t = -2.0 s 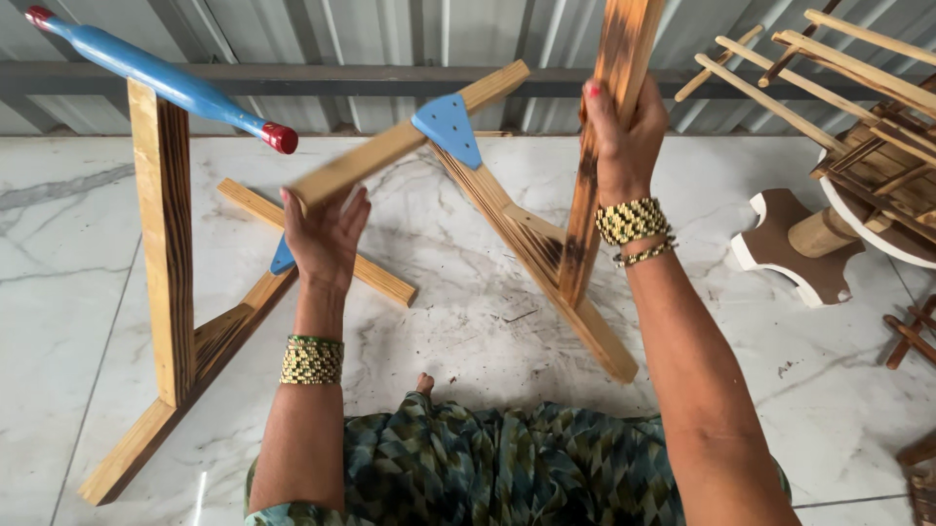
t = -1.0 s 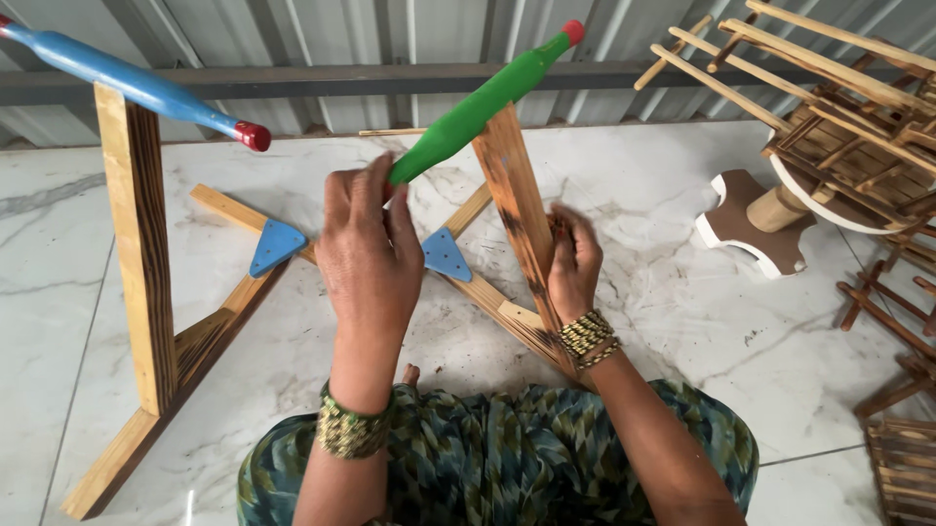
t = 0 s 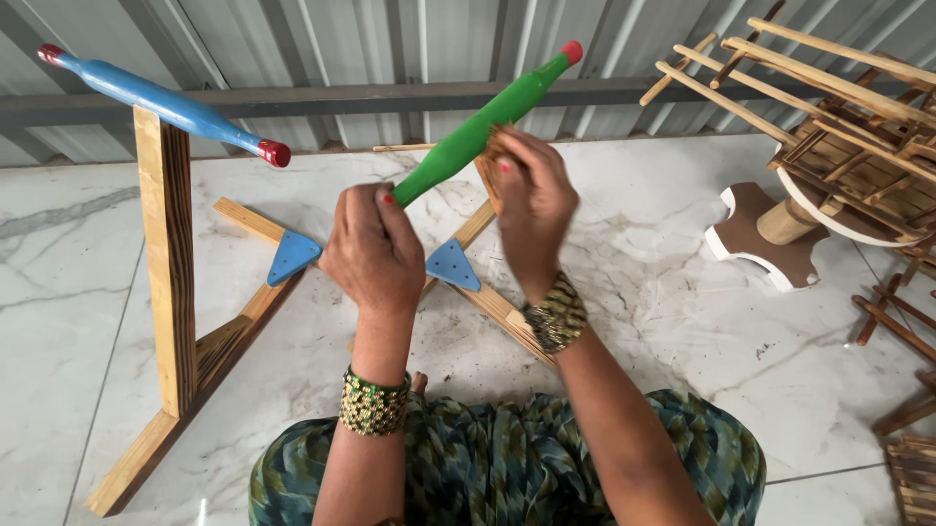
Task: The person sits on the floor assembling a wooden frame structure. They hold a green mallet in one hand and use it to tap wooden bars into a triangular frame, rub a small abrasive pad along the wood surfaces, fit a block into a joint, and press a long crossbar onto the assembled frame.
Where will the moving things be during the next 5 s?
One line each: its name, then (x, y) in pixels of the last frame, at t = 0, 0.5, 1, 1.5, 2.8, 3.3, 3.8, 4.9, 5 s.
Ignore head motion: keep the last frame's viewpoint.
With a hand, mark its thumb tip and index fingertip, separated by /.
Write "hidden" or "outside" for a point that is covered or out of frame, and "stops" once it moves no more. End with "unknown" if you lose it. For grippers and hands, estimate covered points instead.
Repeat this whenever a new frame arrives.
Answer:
wooden frame with green handle: (494, 187) (514, 235) (507, 289) (524, 245) (509, 233) (507, 241) (501, 228) (510, 190) (499, 158)
small orange-brown rubbing pad: (497, 142) (523, 77) hidden hidden (518, 103) (571, 84) (533, 264) hidden hidden
left hand: (380, 191)/(389, 193) (356, 223)/(370, 220) (354, 225)/(369, 224) (365, 198)/(379, 153) (361, 246)/(372, 216) (356, 258)/(357, 248) (388, 217)/(387, 218) (453, 180)/(420, 177) (455, 180)/(421, 174)
right hand: (504, 165)/(505, 139) (536, 80)/(519, 64) (455, 165)/(436, 152) (479, 125)/(458, 118) (533, 110)/(518, 85) (589, 59)/(572, 49) (541, 256)/(538, 229) (518, 223)/(509, 210) (502, 195)/(484, 169)

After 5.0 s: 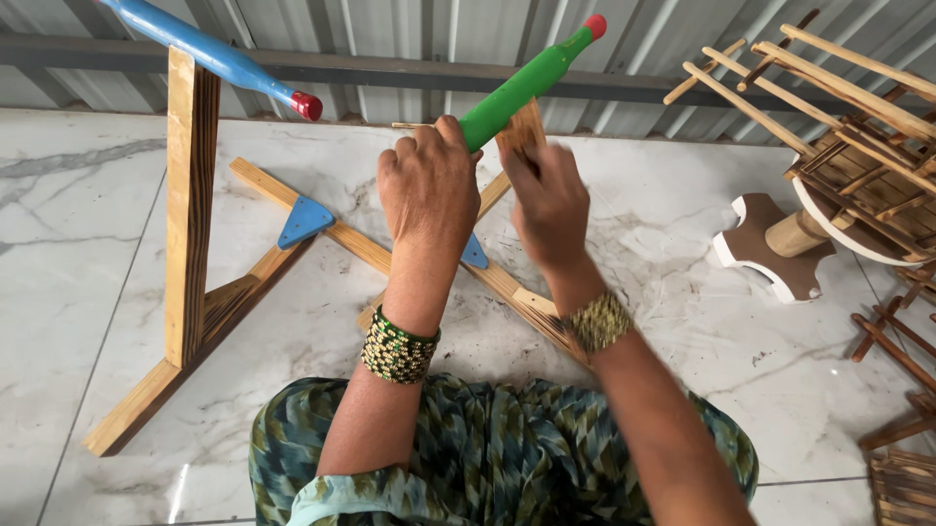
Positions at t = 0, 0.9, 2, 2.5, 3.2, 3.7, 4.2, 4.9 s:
wooden frame with green handle: (522, 139) (527, 174) (528, 218) (528, 211) (528, 213) (500, 161) (527, 208) (502, 241)
small orange-brown rubbing pad: hidden hidden (539, 179) (576, 294) (568, 306) (510, 166) (578, 288) hidden
left hand: (476, 157)/(444, 147) (467, 168)/(433, 157) (450, 194)/(416, 193) (451, 188)/(416, 179) (451, 186)/(415, 181) (454, 185)/(420, 185) (455, 182)/(414, 183) (417, 235)/(374, 242)
right hand: (521, 177)/(506, 149) (527, 216)/(516, 194) (539, 157)/(538, 159) (580, 276)/(578, 277) (568, 309)/(568, 298) (515, 174)/(511, 160) (584, 283)/(581, 275) (556, 269)/(539, 273)

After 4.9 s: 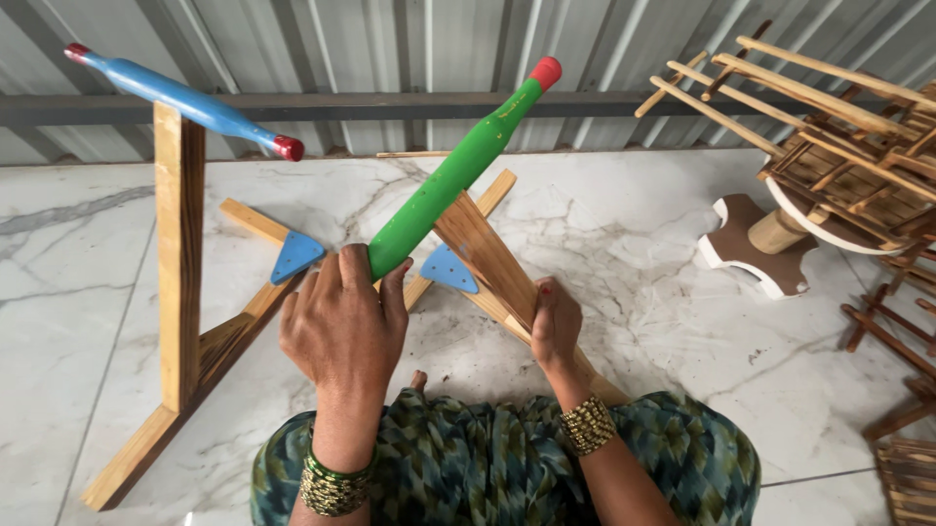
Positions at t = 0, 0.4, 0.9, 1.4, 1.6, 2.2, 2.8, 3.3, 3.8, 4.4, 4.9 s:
wooden frame with green handle: (490, 260) (499, 249) (499, 279) (533, 295) (449, 294) (477, 294) (457, 299) (472, 294) (529, 303) (469, 300) (462, 313)
small orange-brown rubbing pad: hidden hidden hidden (435, 273) (441, 279) (459, 297) (476, 313) (486, 153) (442, 308) (489, 323) (549, 304)
left hand: (405, 261)/(362, 271) (398, 239)/(352, 244) (457, 257)/(408, 244) (420, 251)/(377, 256) (426, 256)/(375, 261) (399, 248)/(383, 262) (362, 252)/(374, 273) (375, 244)/(384, 269) (442, 252)/(382, 261) (412, 258)/(356, 271) (374, 277)/(325, 281)
right hand: (546, 282)/(530, 287) (554, 261)/(535, 274) (555, 266)/(540, 268) (450, 273)/(439, 251) (465, 292)/(456, 279) (524, 296)/(513, 288) (481, 294)/(468, 277) (510, 149)/(494, 130) (461, 305)/(451, 291) (500, 309)/(484, 293) (556, 301)/(545, 297)

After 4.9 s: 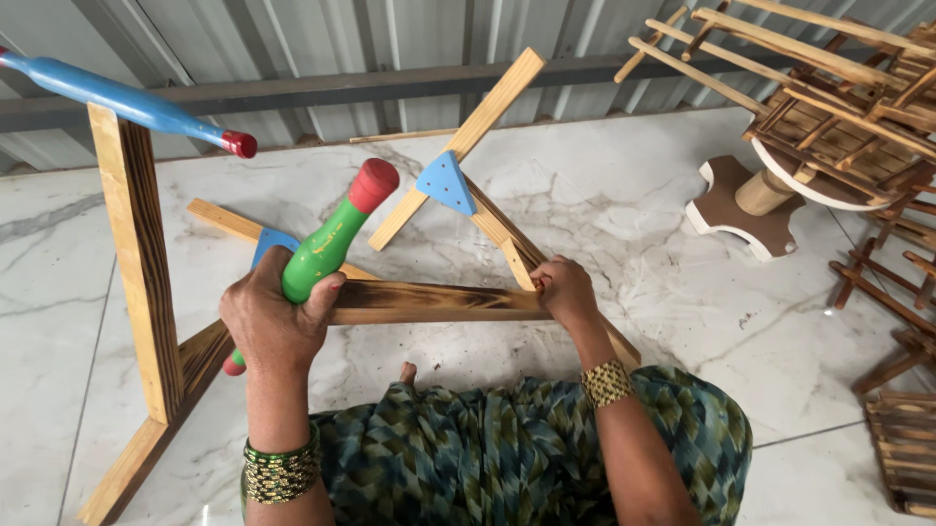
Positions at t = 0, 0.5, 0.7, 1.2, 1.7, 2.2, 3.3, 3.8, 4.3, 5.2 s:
small orange-brown rubbing pad: (538, 282) (526, 264) (521, 257) (511, 242) (527, 253) (499, 255) (478, 207) (471, 214) (505, 98) (475, 153)
left hand: (351, 273)/(302, 280) (352, 272)/(303, 282) (352, 275)/(301, 285) (354, 275)/(303, 284) (348, 279)/(297, 288) (350, 281)/(304, 269) (365, 307)/(310, 311) (373, 307)/(315, 308) (377, 308)/(319, 311) (373, 313)/(315, 316)
right hand: (545, 278)/(534, 275) (506, 254)/(503, 259) (534, 292)/(526, 291) (514, 237)/(511, 233) (531, 255)/(527, 247) (512, 255)/(507, 260) (486, 200)/(482, 197) (482, 210)/(474, 213) (515, 96)/(504, 85) (485, 151)/(483, 151)

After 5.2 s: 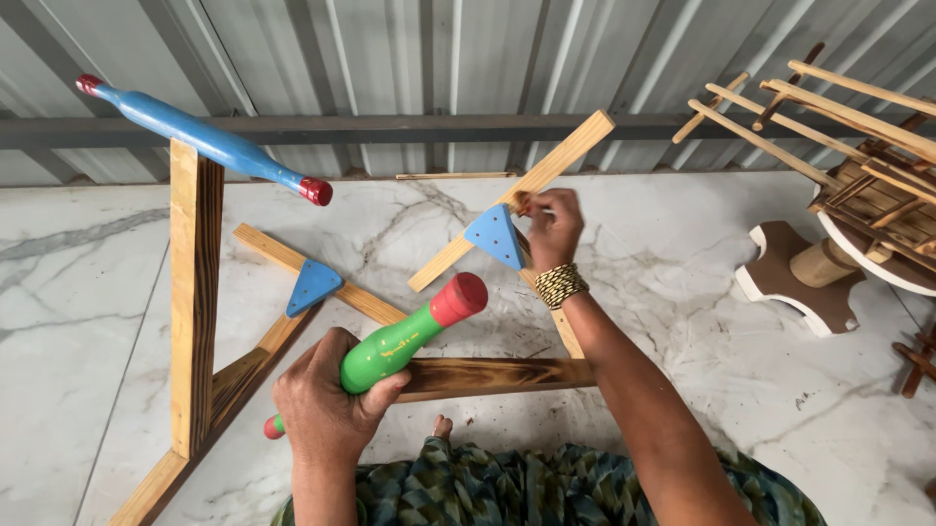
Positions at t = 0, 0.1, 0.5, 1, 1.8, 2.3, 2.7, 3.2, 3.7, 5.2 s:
wooden frame with green handle: (497, 376) (494, 375) (502, 374) (505, 374) (524, 357) (523, 365) (508, 357) (515, 375) (521, 378) (473, 334)
small orange-brown rubbing pad: (524, 203) (555, 181) (523, 229) (566, 296) (588, 310) (520, 194) (518, 363) (595, 320) (552, 278) (613, 305)
left hand: (420, 371)/(357, 366) (421, 373)/(358, 366) (425, 372)/(360, 367) (420, 369)/(358, 360) (522, 200)/(498, 201) (489, 195)/(478, 193) (523, 186)/(467, 197) (487, 231)/(441, 245) (475, 269)/(419, 281) (294, 316)/(289, 325)
right hand: (534, 201)/(533, 202) (565, 179)/(566, 176) (531, 223)/(523, 221) (578, 297)/(573, 295) (581, 301)/(579, 299) (505, 158)/(487, 148) (526, 355)/(513, 347) (591, 320)/(592, 316) (549, 268)/(547, 265) (630, 300)/(618, 303)

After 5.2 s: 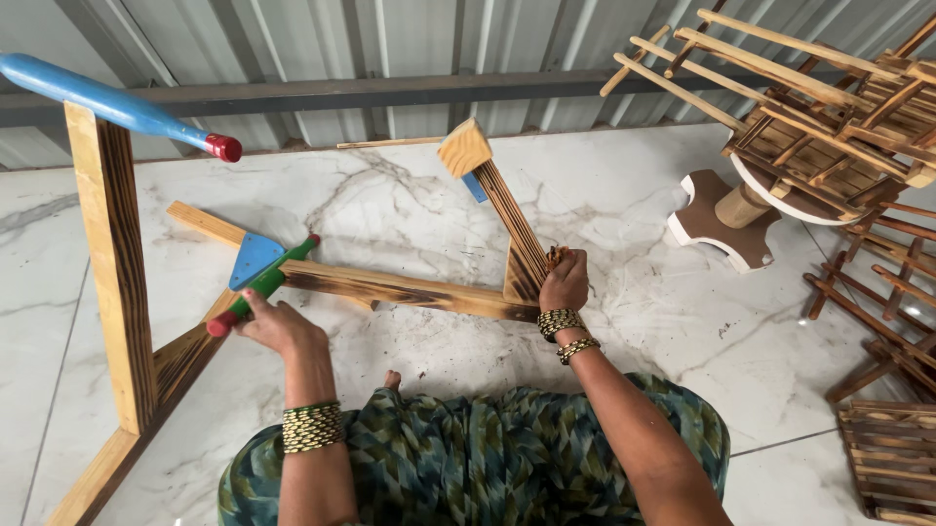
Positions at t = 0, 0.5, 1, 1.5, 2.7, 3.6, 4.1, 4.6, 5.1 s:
wooden frame with green handle: (424, 294) (460, 316) (432, 322) (445, 327) (451, 323) (452, 328) (454, 323) (458, 324) (447, 323)
small orange-brown rubbing pad: (557, 257) (549, 284) (513, 220) (468, 140) hidden (536, 294) (502, 297) (465, 212) (475, 250)
left hand: (241, 289)/(238, 299) (459, 262)/(412, 219) (424, 290)/(403, 256) (407, 287)/(402, 252) (409, 284)/(383, 239) (428, 323)/(391, 274) (431, 276)/(399, 242) (431, 282)/(398, 253) (429, 289)/(400, 260)
right hand: (571, 251)/(562, 256) (565, 276)/(558, 275) (426, 239)/(423, 236) (464, 137)/(455, 128) (429, 181)/(419, 183) (540, 297)/(538, 287) (521, 288)/(513, 278) (475, 223)/(473, 208) (478, 275)/(472, 262)

